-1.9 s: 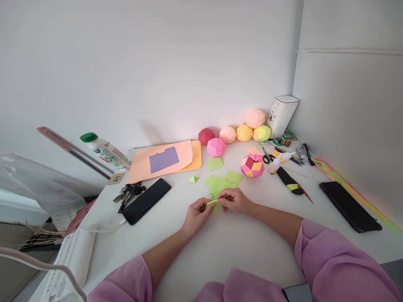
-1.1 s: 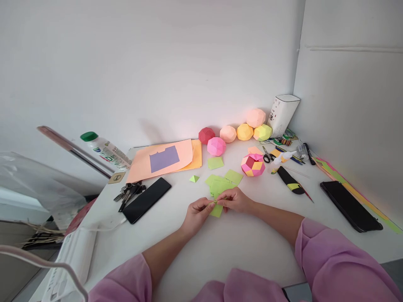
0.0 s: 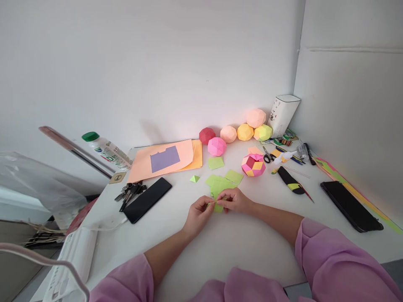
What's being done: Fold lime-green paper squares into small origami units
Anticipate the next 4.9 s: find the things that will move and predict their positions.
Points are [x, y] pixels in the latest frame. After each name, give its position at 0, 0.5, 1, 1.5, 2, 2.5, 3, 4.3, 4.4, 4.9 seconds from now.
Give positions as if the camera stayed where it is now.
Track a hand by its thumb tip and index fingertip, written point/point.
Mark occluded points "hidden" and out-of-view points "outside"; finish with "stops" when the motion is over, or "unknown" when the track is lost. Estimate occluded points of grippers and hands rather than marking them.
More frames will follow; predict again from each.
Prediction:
left hand: [213, 203]/[215, 205] [210, 201]/[208, 206] [206, 197]/[205, 202] [207, 198]/[209, 195] [214, 206]/[214, 196] [215, 206]/[214, 196] [215, 206]/[215, 197] stops
right hand: [218, 203]/[218, 204] [223, 195]/[225, 195] [219, 197]/[222, 199] [219, 197]/[217, 194] [220, 198]/[215, 194] [219, 200]/[215, 197] [219, 202]/[216, 201] [219, 200]/[217, 196] [219, 201]/[215, 197] [219, 203]/[217, 201]

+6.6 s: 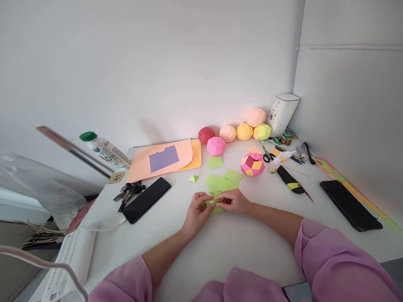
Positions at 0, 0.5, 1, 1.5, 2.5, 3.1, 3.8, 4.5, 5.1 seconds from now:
left hand: [213, 204]/[214, 199] [213, 203]/[213, 206] [215, 203]/[214, 205] [215, 204]/[215, 207] [217, 207]/[215, 209] [216, 206]/[211, 214] [213, 202]/[211, 211] [208, 199]/[208, 205] [214, 204]/[210, 205]
right hand: [217, 205]/[214, 202] [217, 205]/[215, 202] [217, 204]/[217, 205] [217, 204]/[217, 206] [221, 207]/[223, 207] [220, 209]/[223, 209] [217, 205]/[220, 205] [218, 199]/[219, 199] [219, 201]/[217, 197]

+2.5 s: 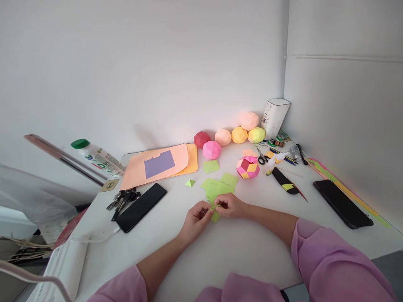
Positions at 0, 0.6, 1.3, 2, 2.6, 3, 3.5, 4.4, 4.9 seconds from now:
left hand: [213, 210]/[212, 213] [212, 210]/[208, 218] [209, 206]/[207, 215] [204, 203]/[205, 209] [210, 208]/[206, 209] [211, 211]/[211, 203] stops
right hand: [217, 211]/[220, 210] [217, 213]/[219, 212] [214, 209]/[216, 209] [214, 203]/[215, 203] [215, 204]/[213, 201] [215, 206]/[213, 205] stops

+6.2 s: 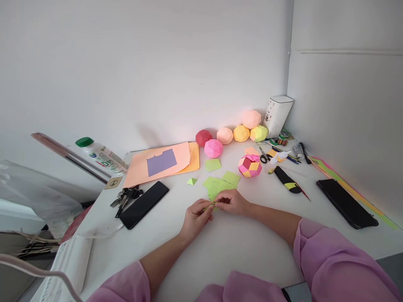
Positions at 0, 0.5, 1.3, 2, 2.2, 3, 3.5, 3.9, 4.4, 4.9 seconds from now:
left hand: [213, 206]/[217, 207] [213, 207]/[217, 208] [213, 206]/[212, 210] [201, 199]/[202, 205] [208, 202]/[214, 212] [211, 203]/[213, 211] [209, 202]/[212, 210] [208, 200]/[211, 210] [210, 202]/[211, 210] [210, 203]/[213, 202]
right hand: [215, 205]/[215, 206] [216, 206]/[216, 206] [215, 208]/[217, 208] [221, 202]/[219, 205] [220, 205]/[216, 208] [216, 206]/[218, 205] [217, 207]/[216, 208] [216, 210]/[215, 212] [216, 212]/[214, 216] [216, 208]/[213, 211]

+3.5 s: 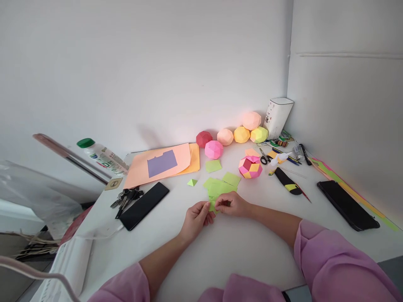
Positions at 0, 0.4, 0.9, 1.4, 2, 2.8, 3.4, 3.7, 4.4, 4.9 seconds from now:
left hand: [210, 203]/[212, 212] [208, 202]/[211, 211] [210, 204]/[212, 211] [210, 205]/[213, 203] [211, 209]/[212, 199] [213, 211]/[213, 217] [214, 212]/[211, 220] [212, 209]/[207, 219] [209, 206]/[206, 214] [208, 203]/[211, 212]
right hand: [217, 208]/[216, 209] [216, 211]/[215, 214] [216, 214]/[214, 217] [217, 209]/[213, 212] [214, 207]/[214, 203] [216, 211]/[218, 209] [219, 215]/[220, 214] [219, 212]/[222, 211] [220, 207]/[219, 207] [217, 208]/[221, 208]

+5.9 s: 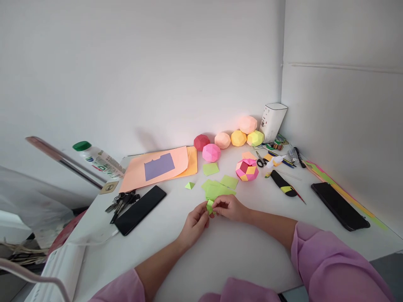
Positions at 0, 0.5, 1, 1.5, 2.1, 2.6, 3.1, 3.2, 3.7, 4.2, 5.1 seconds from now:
left hand: [209, 211]/[212, 204] [209, 213]/[208, 199] [210, 216]/[212, 204] [208, 215]/[211, 206] [209, 211]/[208, 216] [205, 207]/[206, 216] [208, 208]/[208, 211] [208, 209]/[207, 212] [210, 212]/[211, 208] [210, 211]/[205, 204] [212, 215]/[213, 206]
right hand: [213, 210]/[213, 210] [213, 214]/[214, 210] [217, 215]/[215, 214] [216, 211]/[217, 210] [215, 214]/[218, 211] [214, 213]/[211, 216] [214, 212]/[210, 213] [213, 212]/[209, 213] [214, 209]/[210, 211] [213, 208]/[216, 206] [217, 216]/[221, 214]

